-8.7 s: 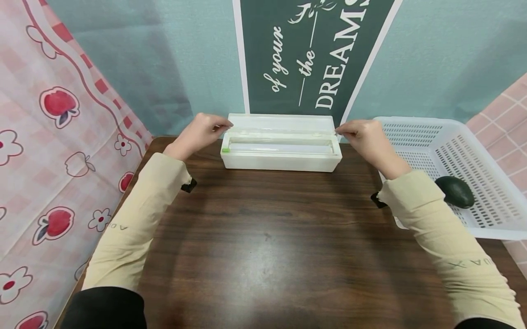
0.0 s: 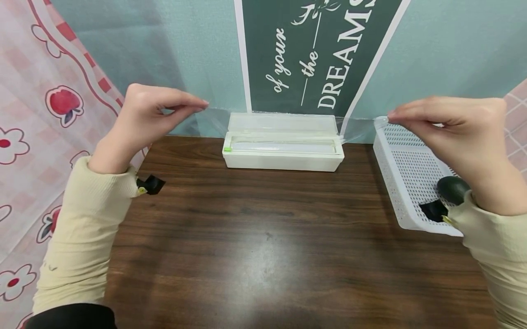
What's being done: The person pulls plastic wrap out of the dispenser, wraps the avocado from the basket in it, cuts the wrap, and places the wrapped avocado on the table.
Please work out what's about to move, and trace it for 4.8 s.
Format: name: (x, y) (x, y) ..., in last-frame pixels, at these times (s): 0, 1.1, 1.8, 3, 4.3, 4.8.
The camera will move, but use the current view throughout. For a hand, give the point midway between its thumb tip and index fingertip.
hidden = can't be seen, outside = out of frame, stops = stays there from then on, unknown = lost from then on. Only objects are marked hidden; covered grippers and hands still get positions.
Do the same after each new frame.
clear plastic wrap: (291, 129) (291, 165) (286, 178) (284, 197) (281, 204) (281, 206)
left hand: (204, 108) (209, 152) (219, 173) (236, 222) (230, 246) (229, 249)
right hand: (405, 115) (394, 172) (368, 192) (343, 230) (337, 254) (334, 258)

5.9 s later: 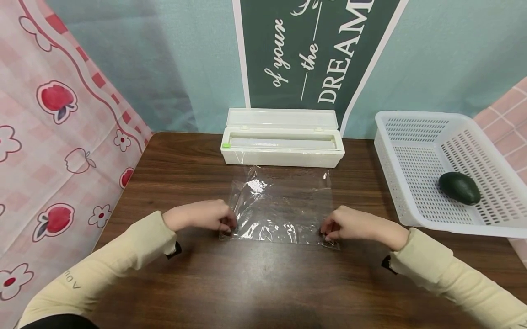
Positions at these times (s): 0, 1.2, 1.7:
left hand: (235, 233) (226, 243) (227, 241)
right hand: (332, 240) (377, 183) (413, 163)

